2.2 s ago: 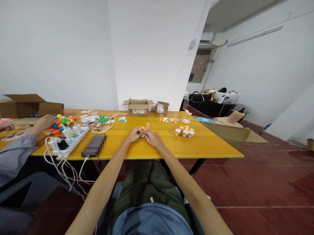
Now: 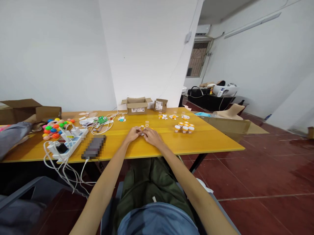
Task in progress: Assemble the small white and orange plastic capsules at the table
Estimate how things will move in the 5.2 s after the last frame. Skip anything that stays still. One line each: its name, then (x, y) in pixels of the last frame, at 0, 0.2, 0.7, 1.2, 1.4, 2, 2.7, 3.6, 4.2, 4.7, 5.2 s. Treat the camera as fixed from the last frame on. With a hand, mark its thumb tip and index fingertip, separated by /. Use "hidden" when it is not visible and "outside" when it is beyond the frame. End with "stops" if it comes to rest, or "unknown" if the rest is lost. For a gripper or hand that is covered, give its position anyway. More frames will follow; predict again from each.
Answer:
left hand: (142, 133)/(142, 135) (142, 133)/(142, 135) (142, 134)/(142, 135) (142, 133)/(143, 135) (142, 133)/(143, 135) (143, 134)/(143, 135) (143, 133)/(143, 135) (143, 134)/(143, 135) (137, 129)/(139, 128) (139, 130)/(140, 128) (145, 137)/(145, 132)
right hand: (143, 135)/(139, 135) (143, 135)/(140, 135) (143, 134)/(141, 135) (143, 134)/(142, 135) (143, 134)/(142, 135) (144, 134)/(142, 135) (144, 134)/(142, 136) (146, 131)/(144, 132) (154, 128)/(152, 128) (149, 132)/(148, 132) (147, 126)/(147, 130)

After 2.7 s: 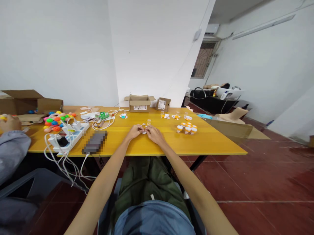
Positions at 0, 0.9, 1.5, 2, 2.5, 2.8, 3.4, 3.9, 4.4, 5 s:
orange capsule half: hidden hidden (153, 128) (152, 128) (150, 127) (149, 127) (147, 127) stops
left hand: (144, 131)/(144, 133) (144, 132)/(144, 133) (138, 126)/(140, 125) (140, 128)/(142, 125) (145, 135)/(146, 130) (146, 134)/(146, 130) (147, 135)/(147, 130) (147, 134)/(147, 128) (145, 129)/(146, 127) (146, 126)/(145, 127)
right hand: (145, 132)/(143, 133) (147, 129)/(145, 130) (155, 126)/(153, 126) (150, 130)/(149, 130) (149, 124)/(149, 128) (148, 125)/(148, 129) (146, 127)/(148, 128) (146, 128)/(145, 125) stops

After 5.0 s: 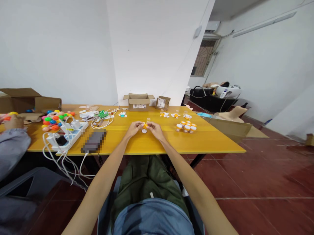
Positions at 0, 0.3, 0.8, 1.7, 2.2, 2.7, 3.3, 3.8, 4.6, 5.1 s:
left hand: (145, 125)/(145, 126) (146, 125)/(144, 126) (145, 127)/(144, 126) (147, 134)/(146, 128) stops

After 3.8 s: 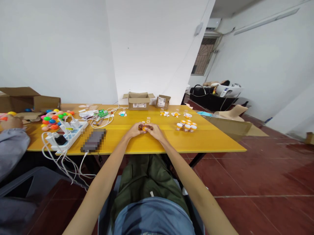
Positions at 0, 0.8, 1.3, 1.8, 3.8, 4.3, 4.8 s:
left hand: (147, 133)/(145, 128) (148, 133)/(145, 128) (147, 133)/(145, 128) (146, 132)/(145, 128) (176, 146)/(173, 145) (148, 130)/(147, 124) (145, 132)/(145, 126)
right hand: (143, 129)/(141, 127) (144, 127)/(141, 127) (145, 127)/(142, 128) (145, 127)/(141, 128) (150, 129)/(147, 128) (148, 126)/(145, 126) (145, 128)/(141, 127)

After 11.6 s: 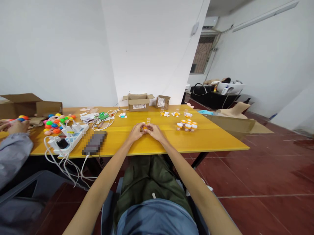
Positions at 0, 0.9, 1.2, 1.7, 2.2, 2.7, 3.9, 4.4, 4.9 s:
left hand: (146, 131)/(147, 127) (145, 131)/(146, 127) (145, 132)/(146, 129) (145, 132)/(144, 130) (144, 132)/(143, 129) (142, 131)/(142, 128) (146, 129)/(143, 127) (144, 128)/(143, 124) (138, 124)/(139, 121)
right hand: (143, 131)/(141, 129) (142, 131)/(140, 127) (142, 130)/(141, 128) (142, 130)/(142, 129) (153, 126)/(149, 126) (148, 129)/(144, 126) stops

